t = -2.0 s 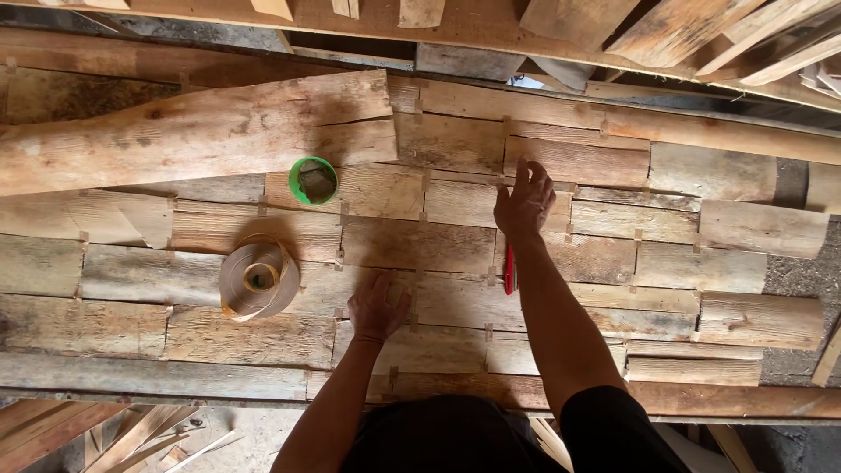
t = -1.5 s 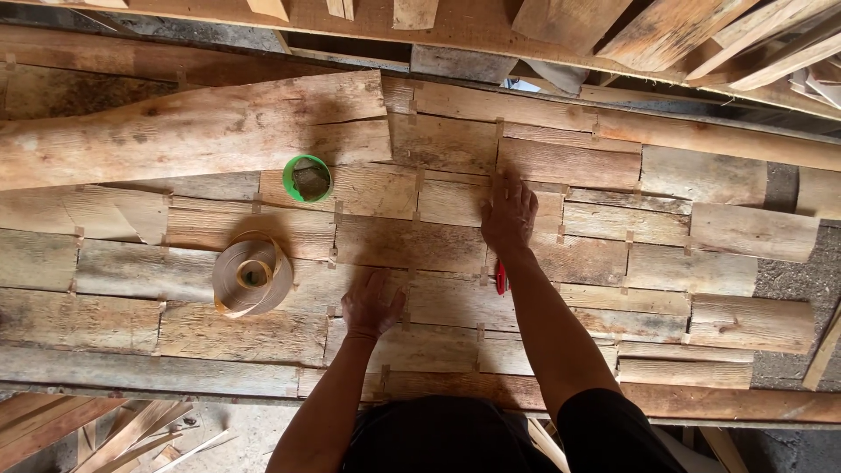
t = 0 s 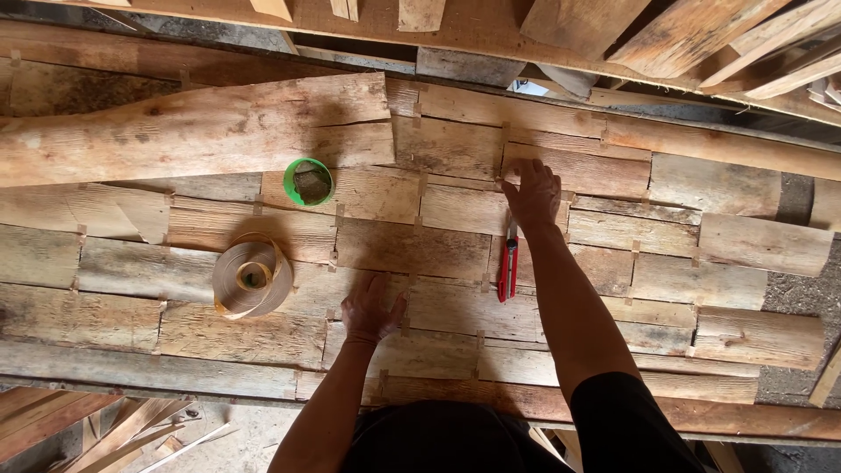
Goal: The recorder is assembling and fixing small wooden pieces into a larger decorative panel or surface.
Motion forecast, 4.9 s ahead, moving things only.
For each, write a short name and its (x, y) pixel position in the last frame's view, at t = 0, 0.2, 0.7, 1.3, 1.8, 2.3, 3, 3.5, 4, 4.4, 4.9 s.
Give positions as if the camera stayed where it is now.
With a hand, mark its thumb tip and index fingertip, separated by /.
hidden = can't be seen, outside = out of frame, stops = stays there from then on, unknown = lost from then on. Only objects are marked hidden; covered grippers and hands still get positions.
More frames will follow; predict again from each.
left hand: (403, 292)/(387, 273) (403, 292)/(387, 271) (404, 289)/(386, 271) (401, 290)/(385, 270) (402, 292)/(385, 271) (403, 290)/(384, 272) (400, 291)/(383, 271) (403, 289)/(385, 270) (403, 289)/(384, 270) (401, 287)/(381, 270) (357, 305)/(350, 301)
right hand: (500, 182)/(513, 166) (499, 180)/(518, 162) (497, 171)/(526, 154) (496, 168)/(526, 154) (495, 169)/(526, 155) (494, 168)/(523, 156) (492, 166)/(522, 154) (492, 176)/(521, 155) (529, 169)/(537, 156) (499, 257)/(523, 246) (505, 257)/(513, 250)

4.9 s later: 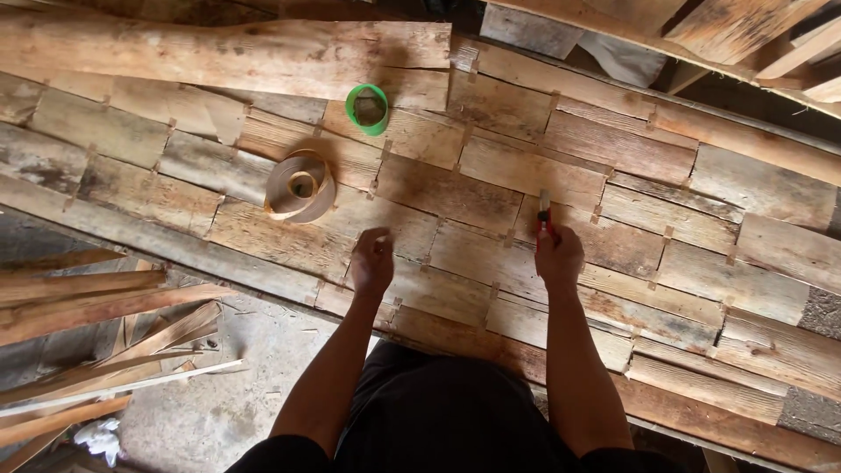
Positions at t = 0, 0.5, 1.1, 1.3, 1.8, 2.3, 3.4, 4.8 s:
red utility knife: (543, 229) (510, 301) (451, 308) (448, 312) (438, 296) (394, 280) (389, 282) (415, 299)
roll of brown paper tape: (300, 188) (300, 188) (300, 188) (291, 187) (286, 192) (289, 196) (248, 195) (289, 198)
left hand: (395, 237)/(389, 233) (298, 233)/(282, 233) (310, 222)/(279, 170) (303, 220)/(284, 186) (287, 210)/(285, 206) (274, 188)/(273, 185) (235, 181)/(231, 179) (305, 227)/(297, 180)
right hand: (542, 233)/(551, 228) (510, 307)/(513, 304) (452, 317)/(457, 315) (449, 324)/(453, 321) (440, 307)/(445, 298) (400, 293)/(399, 282) (392, 294)/(393, 282) (416, 308)/(419, 295)

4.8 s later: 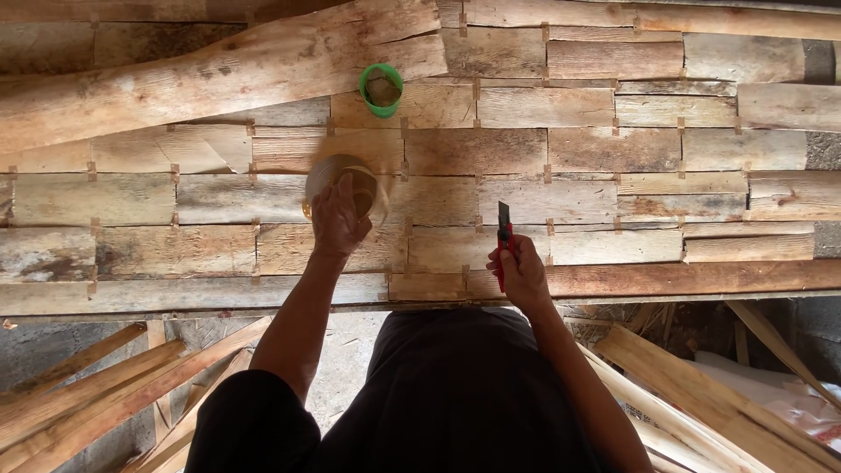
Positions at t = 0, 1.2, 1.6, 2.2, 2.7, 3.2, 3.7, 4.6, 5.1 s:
red utility knife: (505, 242) (503, 238) (504, 233) (554, 207) (547, 212) (545, 217) (540, 219) (563, 221) (551, 217)
roll of brown paper tape: (346, 194) (429, 176) stops
left hand: (365, 220)/(347, 174) (380, 215)/(372, 212) (403, 215)/(403, 199) (479, 194)/(485, 177) (492, 210)/(502, 186) (502, 214)/(520, 189) (512, 211)/(529, 186) (512, 195)/(513, 187) (511, 205)/(515, 196)
right hand: (505, 251)/(501, 240) (504, 247)/(501, 237) (508, 242)/(505, 230) (541, 219)/(548, 202) (553, 218)/(553, 202) (550, 225)/(551, 207) (549, 229)/(549, 212) (573, 236)/(574, 222) (561, 225)/(561, 206)

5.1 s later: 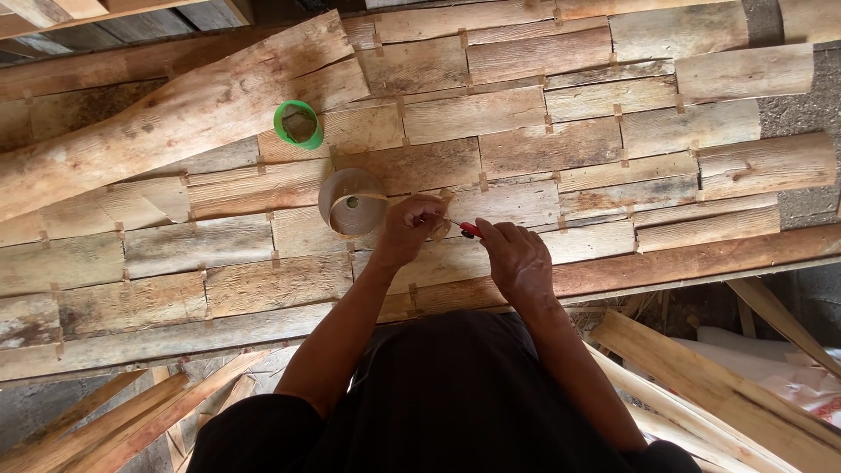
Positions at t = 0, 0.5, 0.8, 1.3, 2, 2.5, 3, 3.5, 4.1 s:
red utility knife: (472, 231) (469, 231) (467, 232) (464, 231) (490, 233) (480, 231) (460, 237) stops
left hand: (441, 220)/(443, 210) (441, 222)/(446, 204) (441, 223)/(447, 202) (442, 222)/(451, 205) (435, 209)/(430, 192) (420, 209)/(424, 203) (425, 224)/(428, 211) (429, 227)/(438, 208) (434, 230)/(446, 210)
right hand: (483, 239)/(481, 219) (480, 238)/(477, 220) (479, 240)/(476, 222) (474, 240)/(472, 221) (500, 244)/(501, 225) (488, 241)/(489, 220) (470, 246)/(469, 225) stops

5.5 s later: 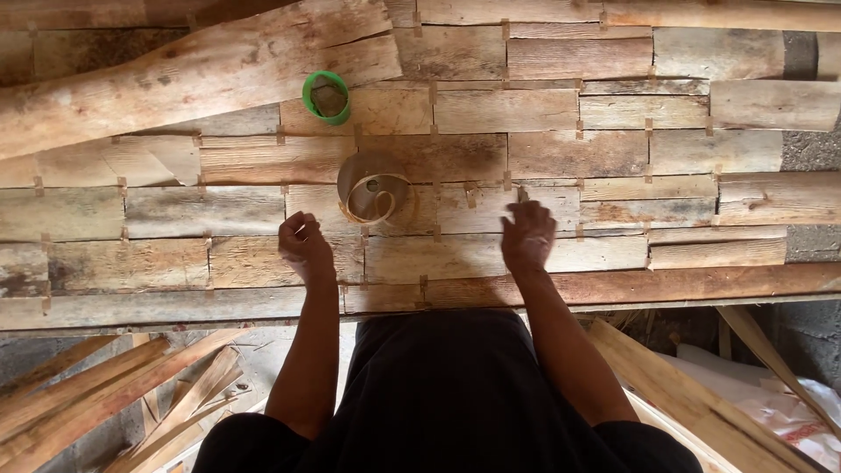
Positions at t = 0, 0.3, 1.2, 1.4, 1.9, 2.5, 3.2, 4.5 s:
green cup with sponge: (326, 97) (326, 97) (326, 97) (326, 97) (326, 97) (326, 97) (326, 97) (445, 148)
short strip of brown tape: hidden (445, 191) (452, 201) (444, 210) (418, 228) (406, 204) (399, 182) (489, 185)
left hand: (308, 216)/(303, 217) (340, 211)/(332, 207) (387, 215)/(383, 208) (407, 217)/(403, 209) (416, 221)/(417, 226) (397, 200)/(398, 202) (374, 170)/(375, 170) (456, 162)/(426, 109)
right hand: (505, 219)/(510, 210) (450, 203)/(445, 200) (450, 204)/(451, 203) (436, 211)/(435, 206) (423, 237)/(427, 220) (423, 195)/(412, 202) (405, 205)/(409, 203) (497, 188)/(498, 186)

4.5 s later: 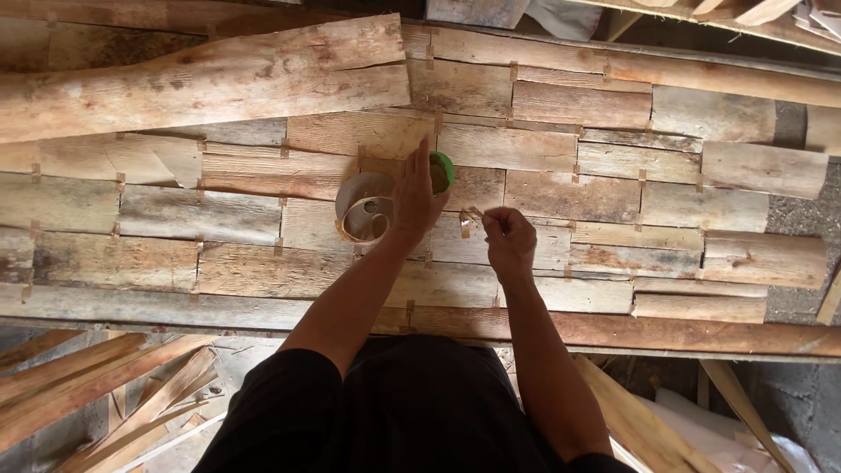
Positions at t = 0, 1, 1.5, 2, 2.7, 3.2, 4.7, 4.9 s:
red utility knife: (513, 257) (513, 257) (522, 264) (549, 248) (538, 161) (528, 157) (532, 159) (535, 160)
short strip of brown tape: (477, 213) (449, 206) (491, 218) hidden hidden hidden hidden hidden
left hand: (447, 188)/(422, 135) (439, 201)/(430, 190) (482, 229)/(487, 212) (486, 200)/(494, 179) (493, 206)/(488, 166) (496, 203)/(490, 160) (487, 210)/(490, 160) (487, 210)/(490, 161)
right hand: (485, 217)/(487, 215) (460, 207)/(468, 197) (509, 272)/(532, 259) (542, 258)/(553, 247) (557, 163)/(542, 155) (545, 158)/(531, 152) (546, 163)/(535, 152) (550, 163)/(540, 155)

